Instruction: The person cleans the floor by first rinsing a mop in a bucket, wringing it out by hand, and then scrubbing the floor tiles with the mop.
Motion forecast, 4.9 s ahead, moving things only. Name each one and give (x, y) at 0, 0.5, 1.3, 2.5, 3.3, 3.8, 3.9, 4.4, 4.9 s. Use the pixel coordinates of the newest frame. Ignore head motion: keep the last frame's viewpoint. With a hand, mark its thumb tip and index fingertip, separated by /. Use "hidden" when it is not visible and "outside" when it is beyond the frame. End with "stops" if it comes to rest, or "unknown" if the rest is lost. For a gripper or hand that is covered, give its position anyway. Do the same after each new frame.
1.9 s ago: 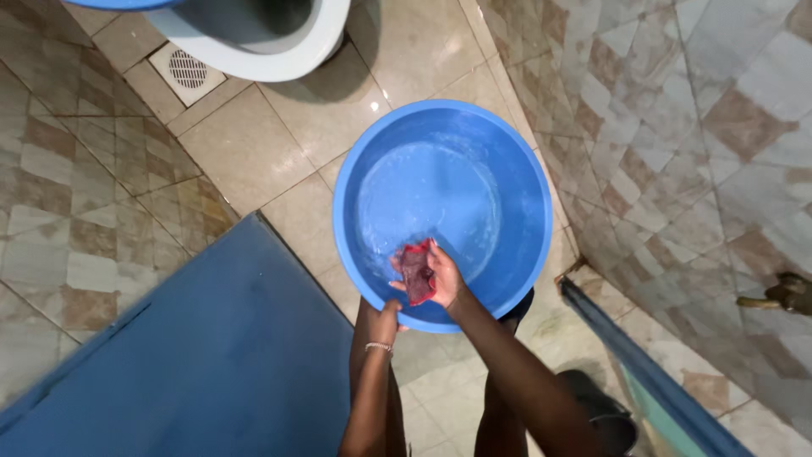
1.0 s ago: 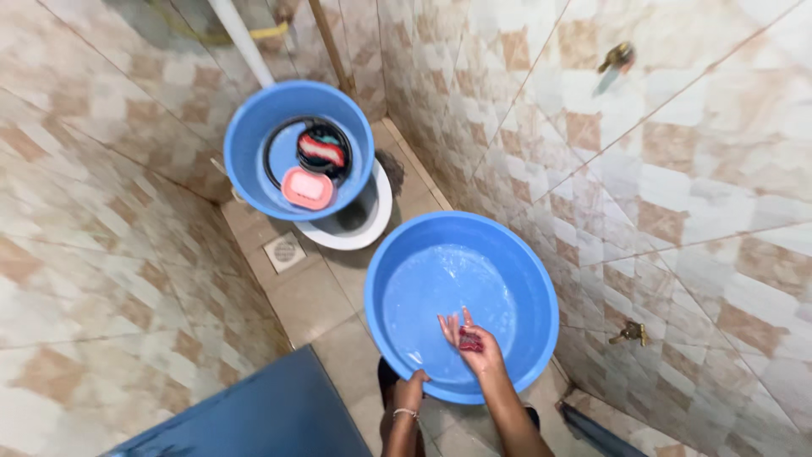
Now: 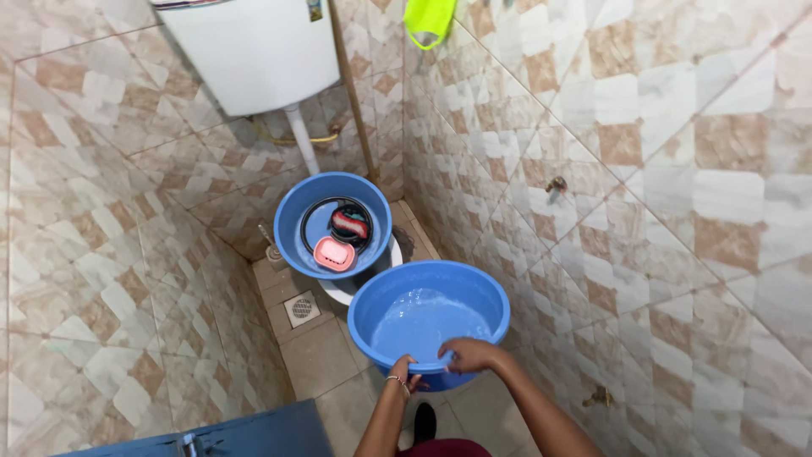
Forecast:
large empty blue basin: (429, 320) (409, 306) (368, 277) (405, 289) (374, 260) (344, 226) (342, 227) (346, 239) (320, 301)
dark red scouring cloth: hidden hidden hidden (427, 251) (488, 288) (493, 262) (491, 262) hidden hidden
left hand: (417, 354)/(423, 364) (393, 311)/(408, 333) (301, 305)/(321, 305) (375, 285)/(369, 284) (318, 252)/(324, 265) (268, 277)/(304, 286) (265, 276)/(302, 285) (290, 240)/(302, 256) (319, 253)/(315, 267)
right hand: (450, 368)/(443, 359) (422, 304)/(415, 302) (379, 262)/(374, 263) (394, 257)/(396, 258) (496, 262)/(491, 261) (505, 244)/(503, 250) (500, 245)/(501, 253) (454, 272)/(468, 277) (367, 291)/(354, 262)

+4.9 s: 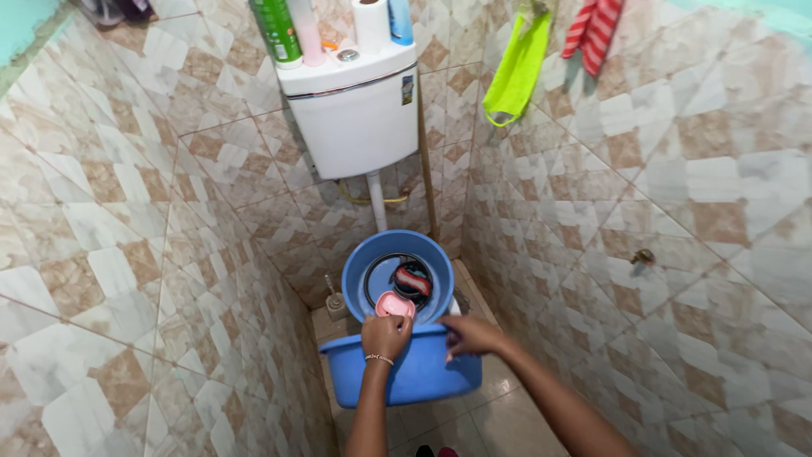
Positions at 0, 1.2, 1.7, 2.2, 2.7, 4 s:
large empty blue basin: (403, 364) (297, 337) (287, 326) (308, 322) (366, 317) hidden
blue basin with soap dish, brush and hose: (397, 277) (397, 277) (377, 249) (414, 271) (427, 267) (401, 308)
left hand: (407, 315)/(399, 328) (291, 368)/(265, 351) (284, 369)/(258, 356) (296, 360)/(271, 348) (365, 344)/(352, 345) (381, 340)/(351, 344)
right hand: (454, 360)/(439, 327) (411, 275)/(411, 277) (411, 288)/(410, 292) (453, 311)/(454, 311) (460, 319)/(464, 322) (461, 295)/(459, 295)

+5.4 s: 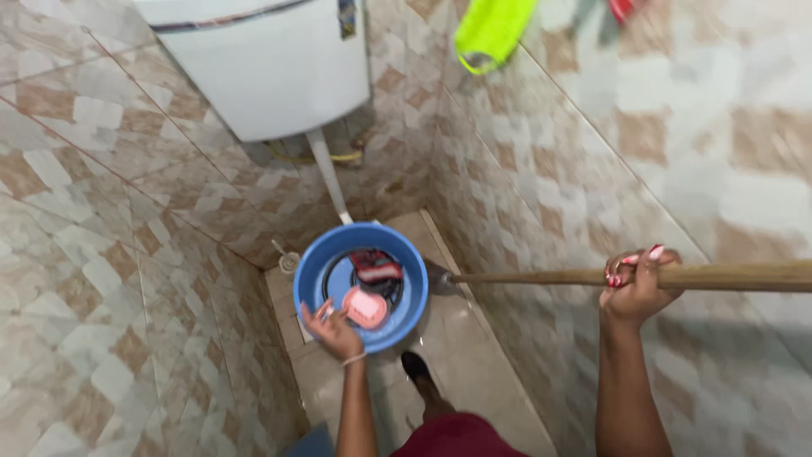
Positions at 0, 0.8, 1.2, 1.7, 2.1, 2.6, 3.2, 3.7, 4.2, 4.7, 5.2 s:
wooden-handled string mop: (596, 277) outside outside outside outside outside outside outside outside hidden hidden
left hand: (331, 309)/(303, 305) (609, 447)/(610, 434) (540, 424)/(542, 443) outside outside outside outside outside outside outside outside
right hand: (649, 250)/(656, 258) outside/(660, 453) outside outside/(630, 452) outside/(618, 455) outside outside outside outside outside outside

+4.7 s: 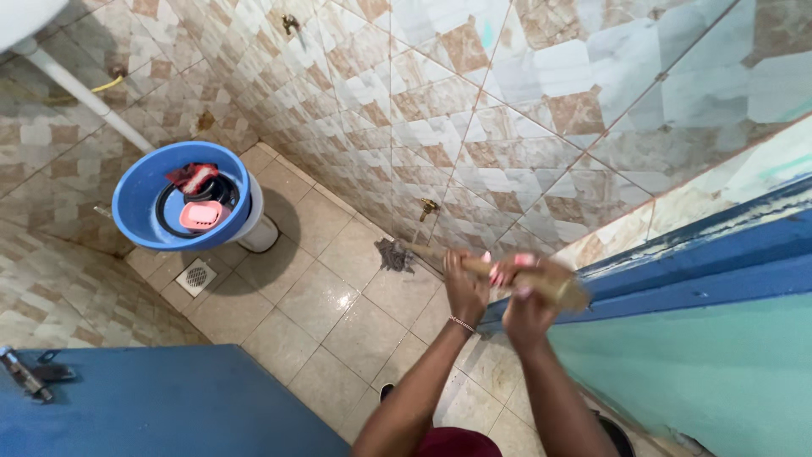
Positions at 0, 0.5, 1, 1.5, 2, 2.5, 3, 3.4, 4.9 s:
wooden-handled string mop: (467, 264) (473, 307) (472, 314) (490, 327) (487, 325) (491, 308) (534, 314) (502, 307) (498, 331)
left hand: (492, 269)/(475, 259) (491, 299)/(483, 299) (481, 311)/(469, 301) (488, 325)/(489, 305) (486, 328)/(479, 303) (503, 300)/(498, 282) (560, 300)/(551, 284) (521, 323)/(515, 304) (515, 322)/(503, 330)
right hand: (542, 286)/(536, 264) (513, 328)/(528, 335) (513, 362)/(520, 339) (596, 407)/(560, 374) (583, 345)/(569, 364) (582, 319)/(557, 341) (809, 398)/(724, 398) (612, 318)/(580, 328) (577, 373)/(552, 379)

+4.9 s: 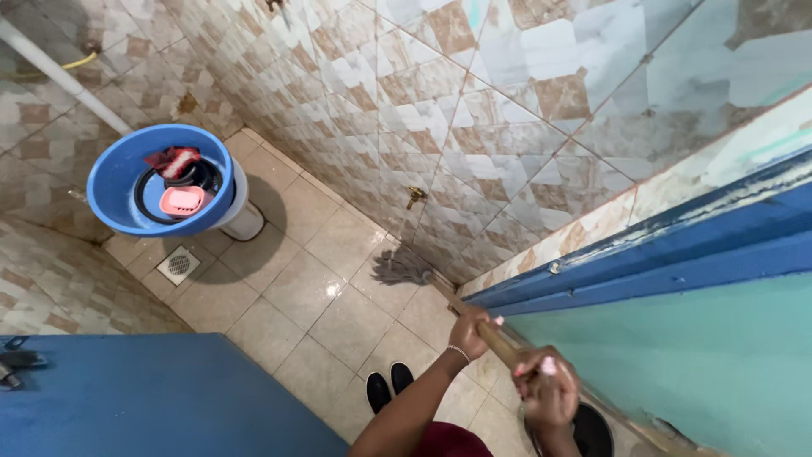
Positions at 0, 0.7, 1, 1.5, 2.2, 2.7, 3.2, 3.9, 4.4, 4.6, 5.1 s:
wooden-handled string mop: (477, 322) (433, 317) (444, 310) (477, 303) (461, 315) (436, 312) (415, 285) (353, 263) (346, 253) (335, 242) (358, 198)
left hand: (495, 314)/(484, 321) (457, 322)/(450, 326) (471, 321)/(463, 320) (514, 307)/(496, 303) (482, 333)/(480, 324) (465, 307)/(453, 319) (452, 293)/(451, 291) (359, 252)/(351, 258) (360, 261)/(354, 268) (357, 239)/(348, 251) (383, 191)/(377, 199)
right hand: (552, 361)/(528, 368) (495, 367)/(486, 382) (522, 324)/(513, 356) (678, 346)/(649, 375) (540, 344)/(521, 342) (494, 351)/(476, 352) (450, 291)/(429, 287) (416, 199)/(428, 192) (412, 191)/(415, 199) (410, 188)/(417, 195) (404, 189)/(403, 189)

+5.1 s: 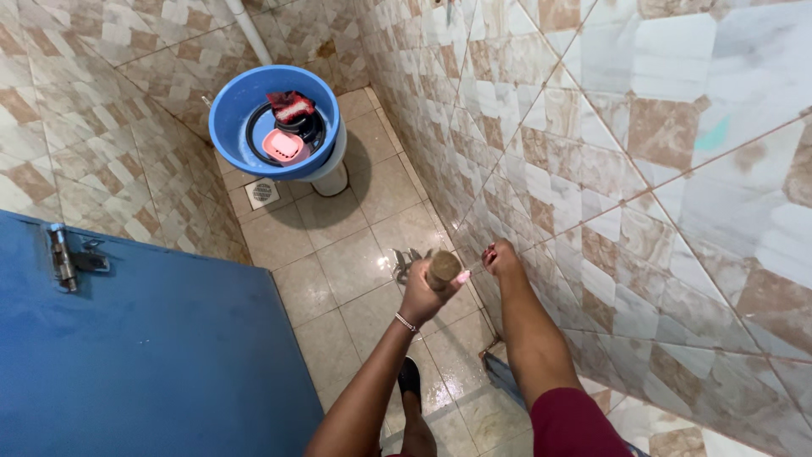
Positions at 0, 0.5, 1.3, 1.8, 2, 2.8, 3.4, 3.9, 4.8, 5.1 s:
wooden-handled string mop: (434, 270) (426, 258) (442, 252) (442, 245) (419, 244) (456, 244) (393, 272) (379, 278) (389, 257) (386, 256)
left hand: (466, 278)/(454, 280) (454, 257)/(438, 268) (464, 258)/(460, 256) (464, 246)/(458, 247) (437, 242)/(434, 245) (407, 245)/(412, 259) (402, 249)/(399, 248) (383, 279)/(391, 279) (398, 230)/(384, 221) (389, 216)/(391, 222)
right hand: (490, 241)/(488, 243) (494, 242)/(492, 244) (496, 240)/(490, 252) (482, 238)/(471, 263) (433, 276)/(431, 259) (462, 230)/(461, 235) (516, 369)/(508, 357) (423, 272)/(402, 283) (396, 237)/(373, 229) (393, 232)/(374, 229)

